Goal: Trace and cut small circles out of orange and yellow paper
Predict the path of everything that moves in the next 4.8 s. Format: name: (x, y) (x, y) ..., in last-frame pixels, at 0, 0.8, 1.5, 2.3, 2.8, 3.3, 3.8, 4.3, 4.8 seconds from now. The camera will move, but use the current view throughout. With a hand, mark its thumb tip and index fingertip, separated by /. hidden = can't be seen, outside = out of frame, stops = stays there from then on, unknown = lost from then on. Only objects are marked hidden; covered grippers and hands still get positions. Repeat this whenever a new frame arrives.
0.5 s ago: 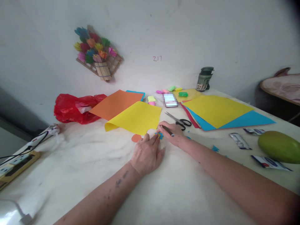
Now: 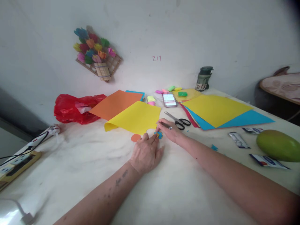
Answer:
yellow paper sheet with circular cutout: (136, 117) (136, 117) (131, 112) (137, 118) (134, 119) (132, 104) (137, 96) (132, 111) (133, 111)
black pen: (166, 126) (165, 120) (147, 115) (160, 120) (134, 122) (127, 106) (159, 85) (159, 97) (167, 117)
right hand: (158, 123)/(157, 127) (155, 117)/(155, 122) (143, 116)/(144, 119) (153, 118)/(153, 120) (130, 129)/(130, 113) (134, 98)/(131, 96) (152, 89)/(151, 88) (152, 97)/(153, 105) (156, 117)/(156, 122)

